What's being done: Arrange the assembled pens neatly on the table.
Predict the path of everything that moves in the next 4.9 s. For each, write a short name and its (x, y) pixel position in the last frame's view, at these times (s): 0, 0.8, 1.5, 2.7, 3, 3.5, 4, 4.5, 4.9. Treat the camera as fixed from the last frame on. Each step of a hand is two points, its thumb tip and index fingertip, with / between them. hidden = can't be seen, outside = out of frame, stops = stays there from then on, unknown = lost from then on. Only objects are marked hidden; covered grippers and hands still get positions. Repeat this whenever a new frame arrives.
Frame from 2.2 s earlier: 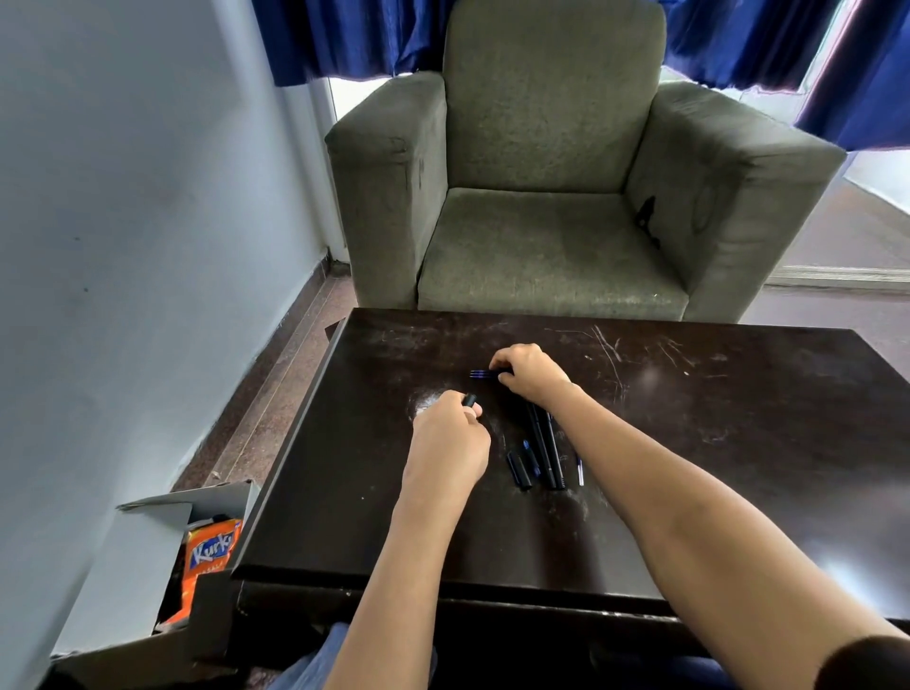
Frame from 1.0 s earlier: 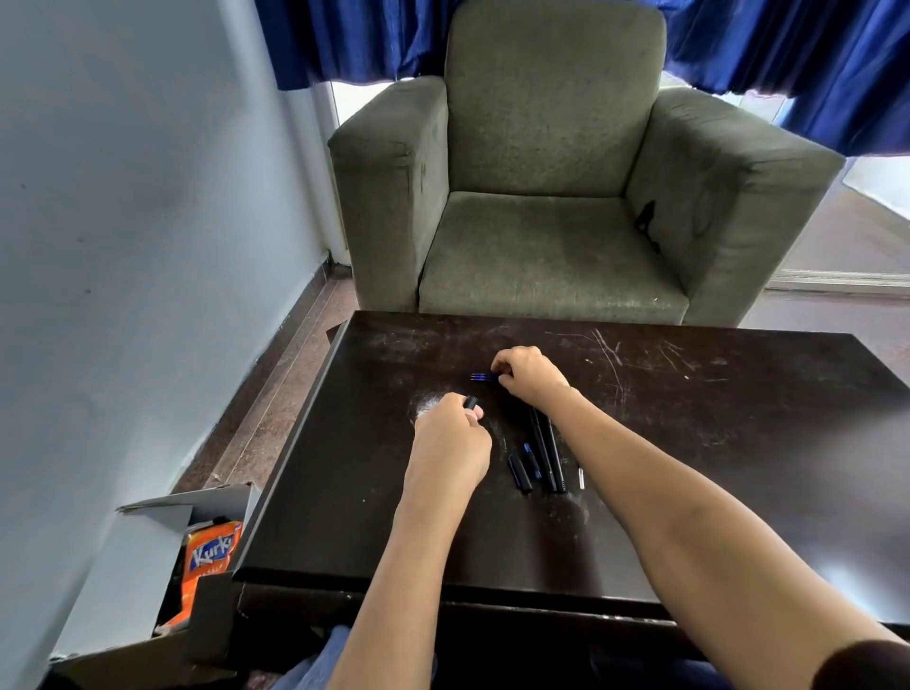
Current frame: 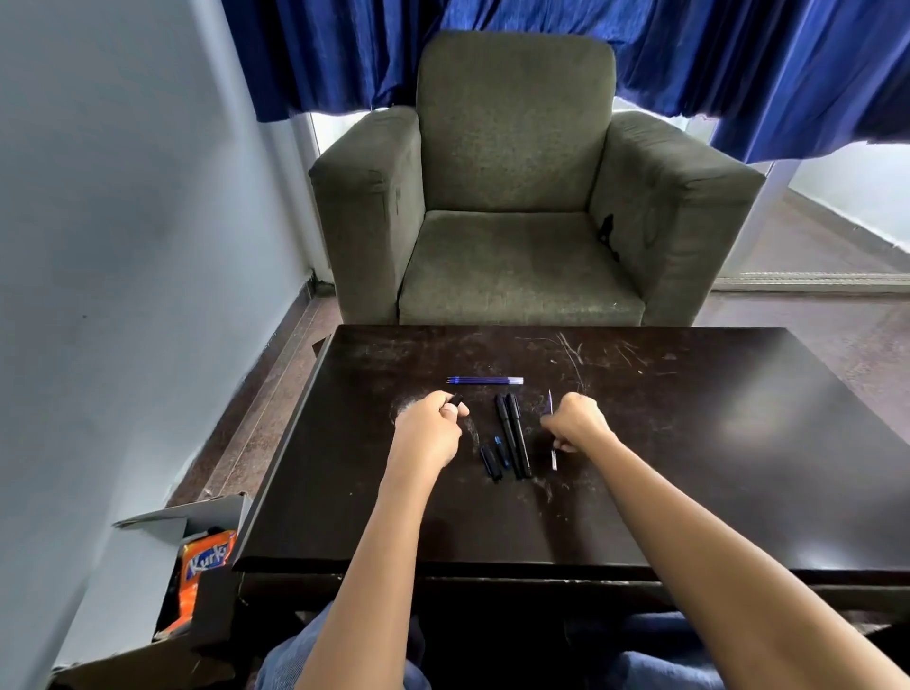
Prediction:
black pen barrel: (454, 403) (461, 397) (455, 396) (460, 398) (460, 399) (468, 397) (468, 394) stops
single blue ink refill: (552, 430) (492, 357) (464, 376) (483, 375) (480, 377) (487, 379) hidden hidden hidden
blue-tipped pen grip section: (502, 452) (502, 452) hidden (513, 344) (503, 352) (507, 353) (493, 363) stops
left hand: (439, 399)/(462, 409) (454, 393)/(474, 395) (444, 391)/(470, 401) (448, 393)/(474, 402) (450, 394)/(472, 402) (454, 386)/(474, 413) (453, 384)/(480, 414) (464, 384)/(479, 405) (463, 385)/(474, 403)
right hand: (552, 423)/(553, 433) (486, 367)/(477, 369) (510, 455)/(485, 430) (509, 342)/(518, 327) (500, 348)/(508, 332) (506, 347)/(509, 338) (488, 360)/(491, 351) stops

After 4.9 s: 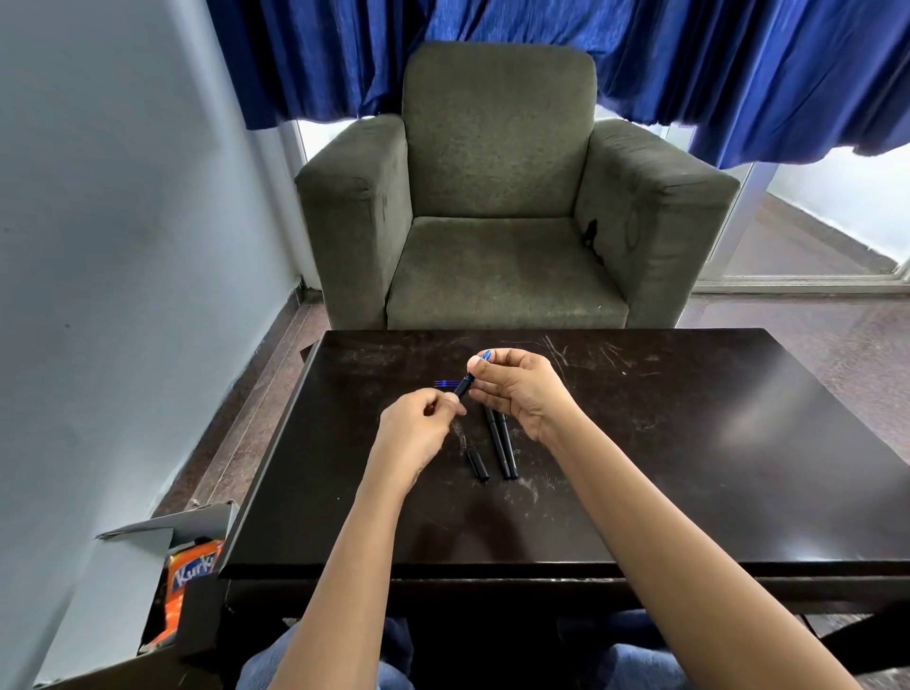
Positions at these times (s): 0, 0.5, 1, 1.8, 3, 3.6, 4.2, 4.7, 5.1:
black pen barrel: (458, 393) (456, 394) (459, 393) (460, 387) (441, 396) (456, 394) (444, 405) (443, 406) (468, 426)
blue-tipped pen grip section: (478, 366) (475, 367) (478, 366) (474, 363) (458, 373) (473, 371) hidden hidden hidden
black pen cap: (476, 464) (476, 464) (476, 464) (476, 464) (462, 436) (487, 352) (459, 379) (454, 384) (469, 408)
left hand: (447, 387)/(458, 405) (461, 393)/(455, 400) (448, 380)/(465, 403) (449, 387)/(473, 404) (431, 398)/(442, 405) (441, 396)/(456, 408) (435, 407)/(444, 416) (441, 411)/(444, 419) (471, 427)/(464, 440)
right hand: (466, 362)/(473, 360) (465, 361)/(474, 362) (465, 361)/(474, 362) (474, 364)/(458, 352) (464, 439)/(460, 417) (483, 362)/(489, 334) (451, 398)/(460, 364) (509, 398)/(505, 378) (515, 439)/(510, 420)

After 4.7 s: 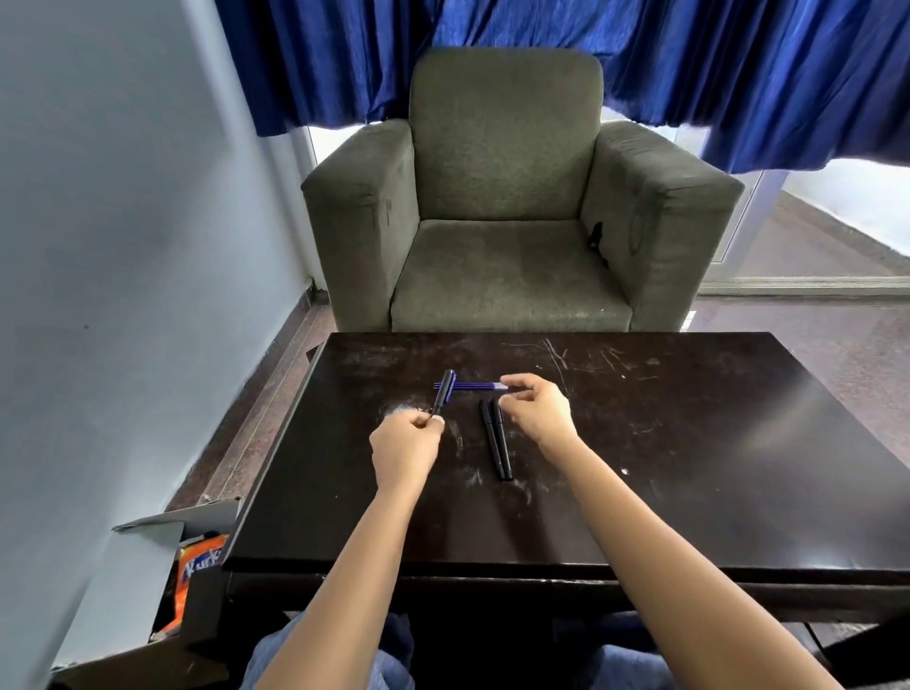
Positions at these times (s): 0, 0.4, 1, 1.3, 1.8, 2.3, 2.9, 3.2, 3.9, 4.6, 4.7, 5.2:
black pen barrel: (437, 408) (463, 427) (472, 430) (476, 432) (476, 431) (468, 433) stops
black pen cap: (446, 387) (463, 411) stops
bunch of blue refills: (472, 386) (472, 386) (472, 386) (472, 386) (472, 386) (472, 386) (472, 386) (472, 386) (465, 384) (541, 411) (550, 416) (560, 423)
black capped pen: (500, 440) (502, 436) (499, 430) (497, 430) (494, 430) (485, 430) (484, 430) (490, 425) stops
left hand: (434, 412)/(438, 420) (466, 428)/(460, 442) (478, 429)/(459, 429) (483, 433)/(468, 429) (489, 438)/(471, 426) (474, 441)/(462, 424) (471, 438)/(461, 424) (463, 429)/(452, 418) (457, 419)/(447, 411) (532, 437)/(522, 415) (544, 451)/(528, 418) (574, 475)/(556, 416)
right hand: (503, 401)/(500, 381) (510, 441)/(506, 422) (505, 444)/(503, 423) (500, 443)/(504, 422) (493, 444)/(502, 426) (488, 447)/(494, 426) (488, 444)/(495, 427) (514, 416)/(512, 406) (489, 383)/(476, 378) (567, 421)/(559, 415) (575, 430)/(570, 422) (569, 435)/(568, 438)

